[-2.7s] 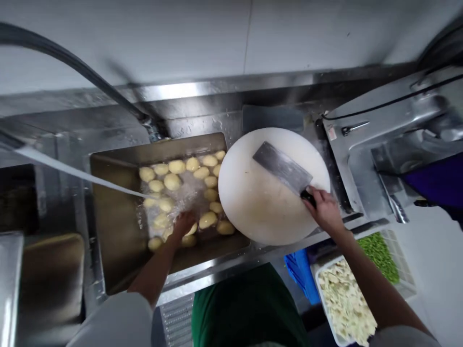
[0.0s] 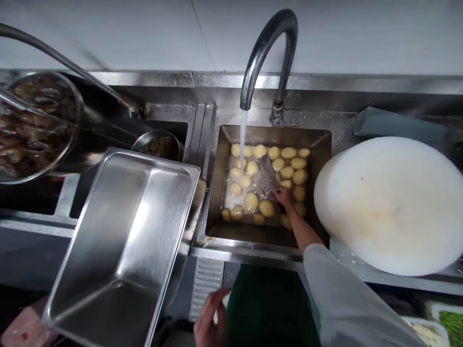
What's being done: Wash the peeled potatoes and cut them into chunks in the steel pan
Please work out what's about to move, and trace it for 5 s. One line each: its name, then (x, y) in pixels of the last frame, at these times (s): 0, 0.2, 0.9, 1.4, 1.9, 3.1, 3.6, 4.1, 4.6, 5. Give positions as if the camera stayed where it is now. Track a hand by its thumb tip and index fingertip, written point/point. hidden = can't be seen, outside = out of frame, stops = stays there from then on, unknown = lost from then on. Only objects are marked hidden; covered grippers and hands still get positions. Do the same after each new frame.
cleaver with black handle: (268, 175) (273, 176) (403, 217) (457, 223) (361, 211) (406, 237) (374, 198) (401, 208) (393, 229) (397, 230)
large peeled potato: (251, 201) (251, 201) (258, 189) (263, 211) (314, 250) (383, 226) (384, 222) (385, 217) (435, 260) (435, 260)
left hand: (225, 287)/(232, 280) (246, 221)/(250, 214) (254, 180)/(262, 182) (260, 203)/(260, 199) (325, 251)/(295, 215) (374, 217)/(371, 215) (374, 218)/(368, 215) (366, 221)/(369, 199) (399, 238)/(394, 231) (400, 238)/(399, 228)
right hand: (273, 190)/(273, 193) (282, 196)/(280, 198) (417, 256)/(426, 250) (444, 262)/(443, 251) (366, 251)/(352, 239) (450, 304)/(432, 288) (390, 237)/(379, 230) (420, 241)/(409, 237) (431, 268)/(411, 252) (430, 264)/(408, 248)

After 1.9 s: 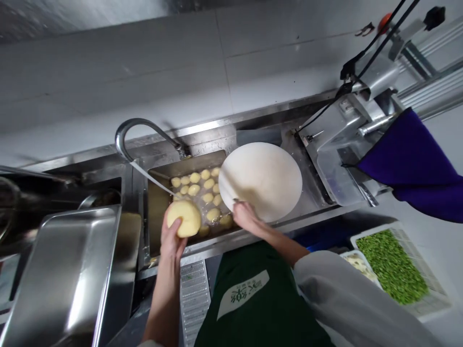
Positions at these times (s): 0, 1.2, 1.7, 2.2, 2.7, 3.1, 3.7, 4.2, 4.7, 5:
cleaver with black handle: (231, 188) (255, 192) (243, 177) (259, 177) (262, 191) (258, 191) (258, 197) (250, 194) (242, 181) (265, 186)
large peeled potato: (184, 218) (247, 192) (245, 189) (242, 186) (250, 197) stops
peeled potato half: hidden hidden hidden hidden (269, 189) (267, 189) (270, 173) stops
left hand: (184, 215)/(179, 204) (245, 189)/(248, 188) (246, 189)/(247, 188) (245, 193)/(240, 179) (246, 194)/(248, 192) (266, 195)/(269, 189) (231, 188)/(231, 189) (247, 201)/(249, 201) (237, 202)/(239, 202) (245, 205)/(249, 194)
right hand: (238, 209)/(236, 207) (276, 218)/(276, 215) (255, 196)/(256, 195) (270, 192)/(272, 192) (281, 205)/(279, 200) (276, 202)/(272, 199) (284, 211)/(282, 208) (271, 205)/(272, 206) (265, 197)/(267, 196) (281, 204)/(283, 204)

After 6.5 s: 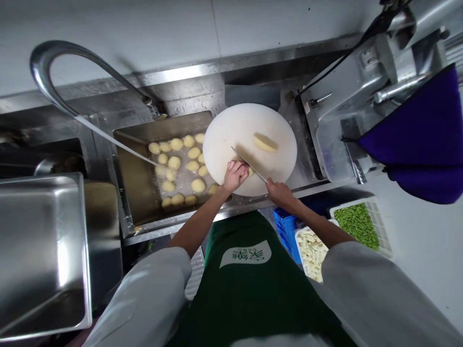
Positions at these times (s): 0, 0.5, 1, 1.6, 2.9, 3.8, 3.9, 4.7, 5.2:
cleaver with black handle: (250, 166) (248, 166) (245, 163) (240, 162) (235, 163) (232, 164) (230, 165) (230, 167) (229, 169)
left hand: (246, 170)/(248, 169) (245, 171)/(247, 170) (243, 172)/(246, 171) (241, 173)/(245, 171) (238, 175)/(243, 173) (235, 178)/(240, 175) (235, 178)/(239, 175) (233, 180)/(236, 177) (232, 181)/(236, 178)
right hand: (272, 190)/(272, 188) (266, 187)/(268, 187) (262, 185)/(264, 184) (257, 184)/(260, 183) (254, 186)/(257, 185) (251, 187)/(254, 186) (250, 187)/(254, 187) (249, 190)/(252, 189) (250, 193)/(253, 191)

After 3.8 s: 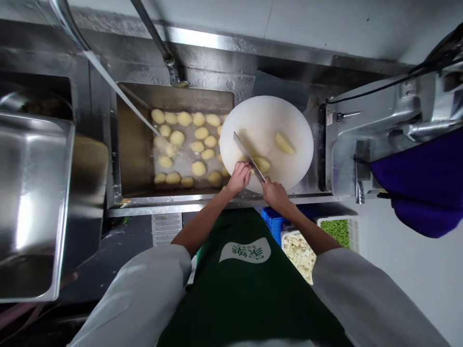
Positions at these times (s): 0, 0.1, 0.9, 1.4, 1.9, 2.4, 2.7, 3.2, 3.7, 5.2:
cleaver with black handle: (249, 157) (247, 157) (246, 159) (245, 161) (245, 161) (245, 160) (243, 159) (241, 157) (245, 159) (280, 162)
left hand: (249, 172)/(253, 170) (249, 172)/(252, 170) (245, 173)/(248, 171) (244, 174)/(247, 172) (243, 175)/(246, 172) (241, 175)/(241, 173) (240, 175)/(242, 174) (240, 175)/(241, 175) (241, 174)/(242, 173) (249, 185)/(249, 169)
right hand: (263, 185)/(265, 184) (263, 185)/(264, 185) (261, 188)/(262, 186) (261, 190)/(262, 189) (259, 189)/(261, 189) (260, 189)/(262, 188) (258, 188)/(260, 188) (257, 188)/(259, 188) (259, 185)/(261, 186) (284, 187)/(282, 190)

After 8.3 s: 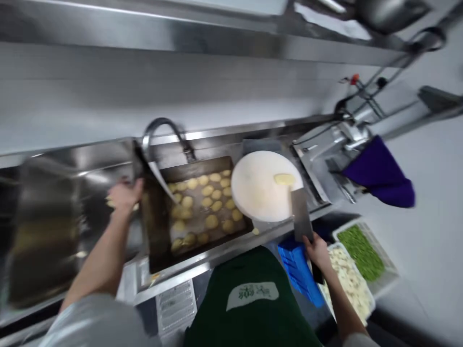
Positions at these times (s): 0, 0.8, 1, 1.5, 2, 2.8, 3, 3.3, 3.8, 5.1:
rectangular steel pan: (76, 217) (161, 201) stops
cleaver with black handle: (302, 218) (307, 198) (292, 194) (282, 201) (270, 197) (283, 192) (283, 191) (280, 190) (277, 189) (269, 187)
peeled potato half: (284, 179) (276, 195) (273, 199) (275, 201) (274, 202) (276, 197) (278, 196) (277, 197) (277, 197) (273, 196)
right hand: (308, 237)/(307, 239) (318, 216)/(316, 218) (308, 214)/(305, 216) (306, 211)/(303, 211) (290, 208)/(286, 209) (299, 214)/(295, 212) (299, 213)/(295, 210) (297, 212)/(294, 210) (293, 208)/(291, 207) (287, 205)/(285, 206)

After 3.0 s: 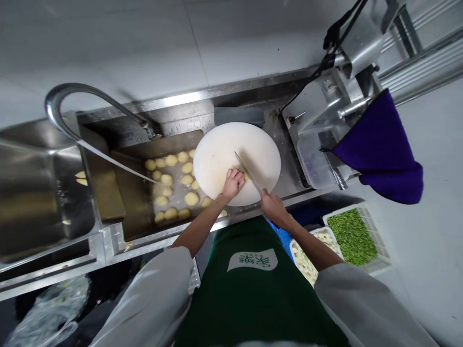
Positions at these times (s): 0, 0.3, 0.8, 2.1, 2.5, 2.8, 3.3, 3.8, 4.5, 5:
cleaver with black handle: (248, 172) (245, 170) (241, 168) (232, 166) (230, 166) (229, 167) (226, 168) (225, 169) stops
left hand: (243, 176)/(245, 179) (243, 177)/(245, 179) (241, 179)/(244, 180) (238, 183)/(243, 181) (237, 184)/(242, 181) (236, 185)/(241, 182) (235, 187)/(240, 184) (234, 188)/(239, 185) (232, 189)/(236, 186) (231, 190)/(235, 187)
right hand: (263, 198)/(262, 194) (260, 196)/(260, 193) (256, 191)/(257, 190) (247, 188)/(250, 188) (246, 188)/(249, 188) (246, 189)/(248, 189) (244, 190)/(246, 190) (243, 192)/(246, 192) (242, 195)/(245, 194) (241, 195)/(244, 195)

